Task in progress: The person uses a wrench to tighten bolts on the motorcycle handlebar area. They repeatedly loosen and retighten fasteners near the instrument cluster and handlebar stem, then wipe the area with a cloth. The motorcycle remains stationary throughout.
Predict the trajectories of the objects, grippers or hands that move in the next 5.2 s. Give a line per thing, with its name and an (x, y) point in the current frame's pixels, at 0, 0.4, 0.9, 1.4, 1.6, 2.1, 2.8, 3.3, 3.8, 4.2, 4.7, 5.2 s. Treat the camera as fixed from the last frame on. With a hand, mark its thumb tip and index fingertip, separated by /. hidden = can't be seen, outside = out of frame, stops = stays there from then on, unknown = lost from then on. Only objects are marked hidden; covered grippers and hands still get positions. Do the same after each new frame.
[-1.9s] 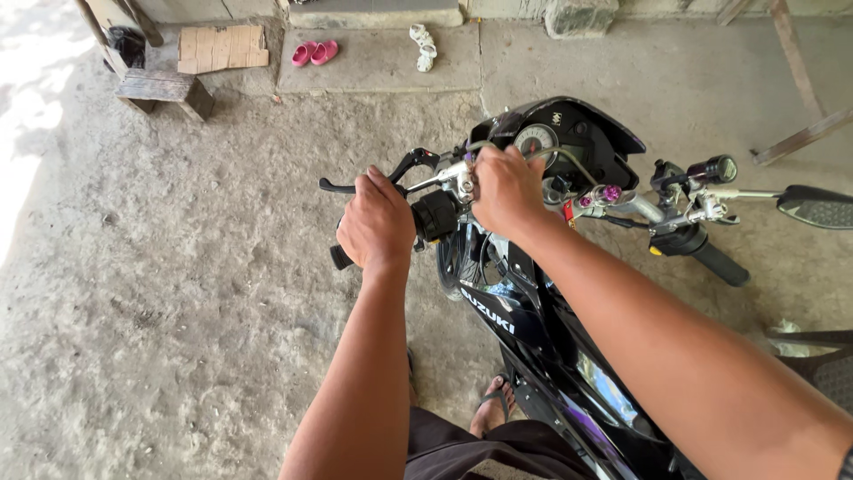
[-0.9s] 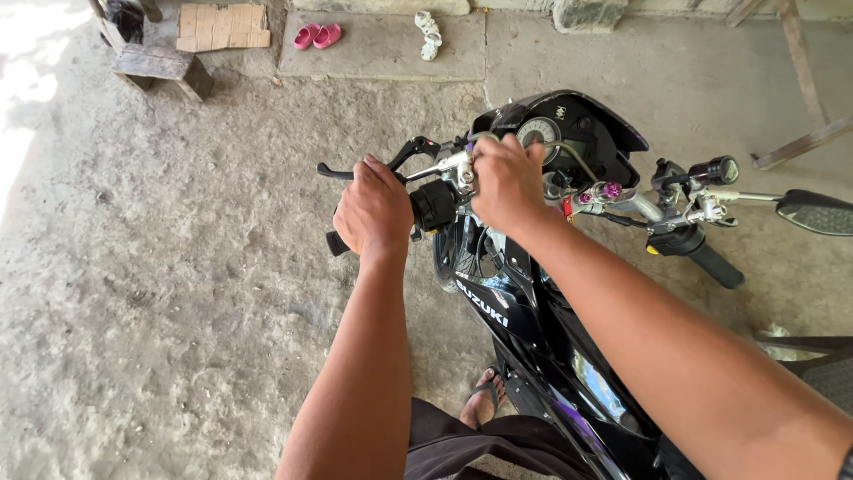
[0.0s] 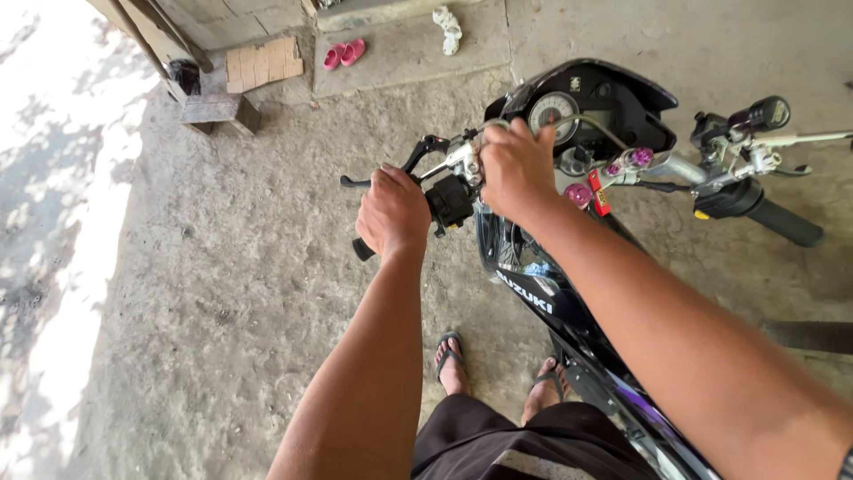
small dirty white cotton wad: hidden hidden hidden (483, 201) (482, 203) (479, 203) (477, 202) (545, 129) hidden hidden hidden hidden
left hand: (385, 163)/(399, 192) (386, 162)/(398, 189) (386, 162)/(398, 190) (388, 162)/(399, 186) (390, 163)/(400, 189) (386, 167)/(402, 198) (386, 168)/(401, 197) (399, 158)/(408, 183) (404, 142)/(418, 171) (413, 143)/(422, 169) stops
right hand: (502, 179)/(497, 178) (500, 183)/(496, 182) (502, 193)/(496, 186) (492, 196)/(484, 202) (488, 190)/(482, 198) (488, 197)/(479, 213) (496, 195)/(479, 212) (554, 127)/(561, 124) (522, 149)/(528, 149) (524, 147)/(531, 140) (526, 145)/(530, 134) (533, 141)/(539, 133)

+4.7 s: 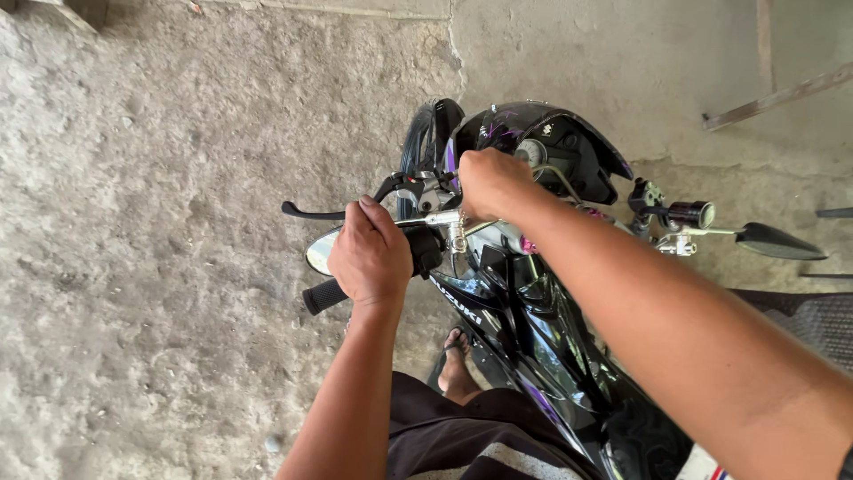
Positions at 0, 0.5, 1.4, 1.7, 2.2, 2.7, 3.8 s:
left hand: (368, 197)/(375, 224) (366, 197)/(374, 224) (372, 197)/(380, 222) (375, 197)/(380, 222) (373, 198)/(381, 224) (372, 198)/(380, 225) (417, 215)/(425, 253)
right hand: (476, 205)/(481, 189) (484, 203)/(490, 190) (482, 199)/(487, 186) (481, 201)/(490, 187) (479, 200)/(487, 187) (477, 204)/(491, 191) (550, 192)/(547, 197)

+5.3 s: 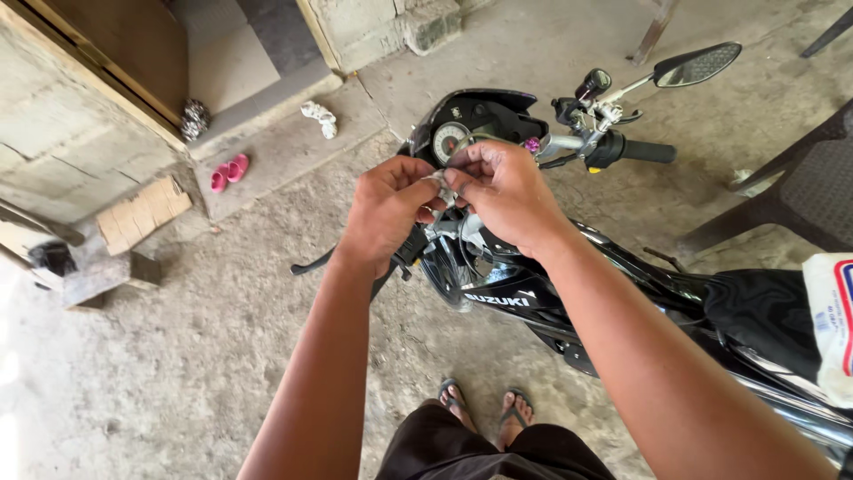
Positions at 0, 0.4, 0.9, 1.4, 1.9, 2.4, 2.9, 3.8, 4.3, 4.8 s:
small dirty white cotton wad: (444, 189) (399, 137) (403, 162) (389, 153) (392, 138) (398, 135) (385, 172) (393, 178) (390, 174) (393, 189)
left hand: (433, 183)/(435, 179) (400, 138)/(399, 135) (404, 165)/(409, 158) (389, 154)/(392, 149) (385, 146)/(390, 140) (318, 142)/(322, 130) (302, 117)/(296, 104) (324, 120)/(314, 105) (337, 129)/(326, 112) (336, 130)/(325, 113)
right hand: (448, 176)/(447, 169) (459, 196)/(454, 192) (432, 233)/(425, 244) (415, 164)/(427, 156) (396, 152)/(391, 140) (424, 159)/(418, 166) (412, 173)/(389, 185) (419, 175)/(410, 187) (412, 175)/(402, 188) (416, 194)/(406, 196)

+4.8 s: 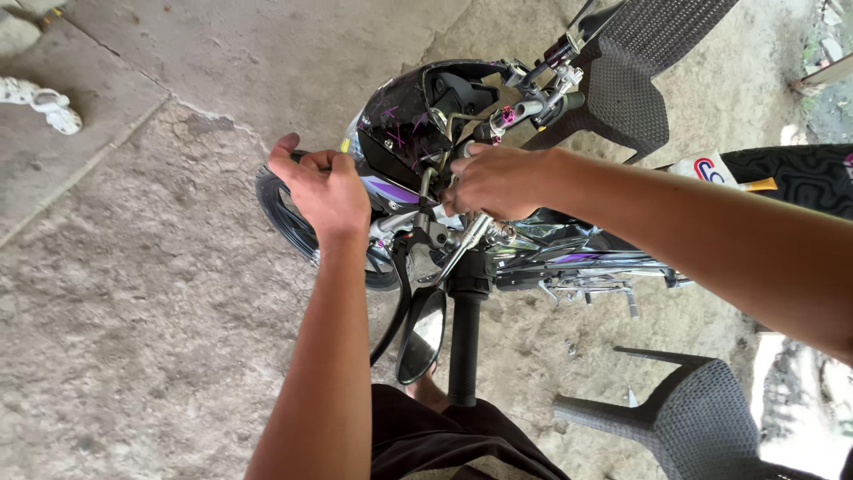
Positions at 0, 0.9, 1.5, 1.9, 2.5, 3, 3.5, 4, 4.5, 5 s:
small dirty white cotton wad: (444, 213) (445, 204) (443, 216) (441, 216) (447, 205) (444, 214) (449, 207) (462, 200) (482, 149) (461, 157)
left hand: (339, 162)/(296, 137) (340, 164)/(297, 140) (340, 164)/(297, 142) (338, 167)/(294, 145) (337, 170)/(291, 147) (344, 170)/(298, 148) (354, 170)/(308, 147) (360, 170)/(315, 146) (366, 173)/(330, 143) (418, 171)/(422, 148)
right hand: (494, 214)/(463, 216) (490, 210)/(472, 215) (489, 211)/(472, 213) (489, 216)/(464, 222) (494, 202)/(471, 213) (490, 217)/(466, 216) (499, 206)/(476, 216) (499, 207)/(472, 211) (500, 154)/(489, 161) (476, 162)/(465, 152)

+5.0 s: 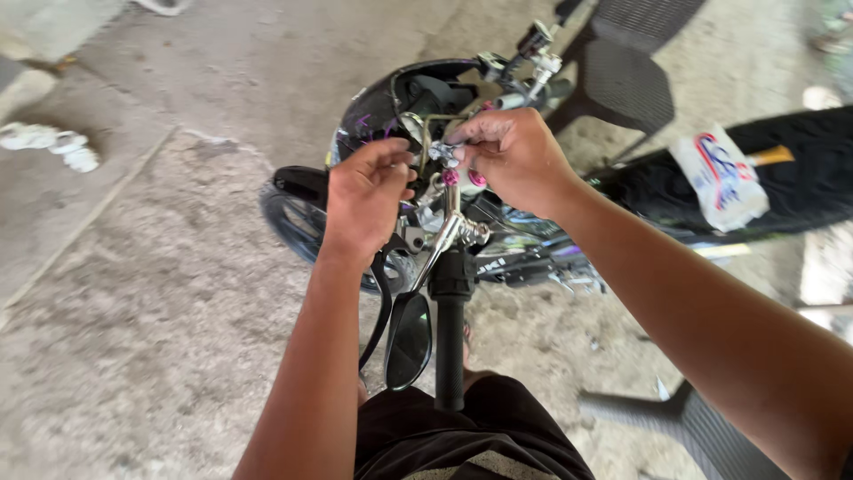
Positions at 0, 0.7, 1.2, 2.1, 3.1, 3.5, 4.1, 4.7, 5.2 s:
small dirty white cotton wad: (444, 151) (411, 155) (387, 149) (354, 119) (321, 162) (340, 153) (342, 129) hidden hidden
left hand: (403, 167)/(408, 145) (401, 168)/(401, 166) (403, 161)/(373, 148) (356, 146)/(334, 128) (302, 170)/(304, 161) (348, 162)/(338, 151) (344, 136)/(351, 139) (195, 281)/(187, 273) (194, 259)/(169, 252)
right hand: (459, 154)/(448, 145) (426, 147)/(410, 144) (400, 141)/(391, 141) (370, 126)/(352, 104) (342, 163)/(323, 165) (350, 154)/(335, 152) (363, 135)/(336, 125) (395, 174)/(394, 182) (389, 185)/(387, 197)

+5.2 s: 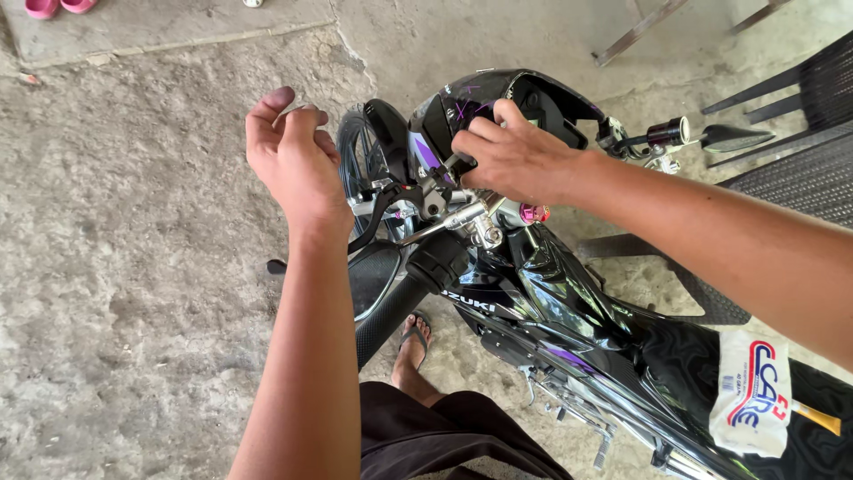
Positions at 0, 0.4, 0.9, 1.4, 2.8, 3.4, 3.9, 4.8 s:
left hand: (303, 109)/(289, 91) (310, 112)/(289, 90) (318, 110)/(297, 89) (317, 112)/(296, 90) (476, 149)/(477, 157) (391, 107)/(403, 111) (347, 122)/(358, 120) (339, 120)/(348, 114)
right hand: (482, 177)/(472, 185) (488, 169)/(476, 184) (483, 172)/(470, 181) (485, 183)/(478, 193) (506, 141)/(484, 133) (490, 144)/(486, 139) (484, 177)/(478, 172) (486, 193)/(480, 194)

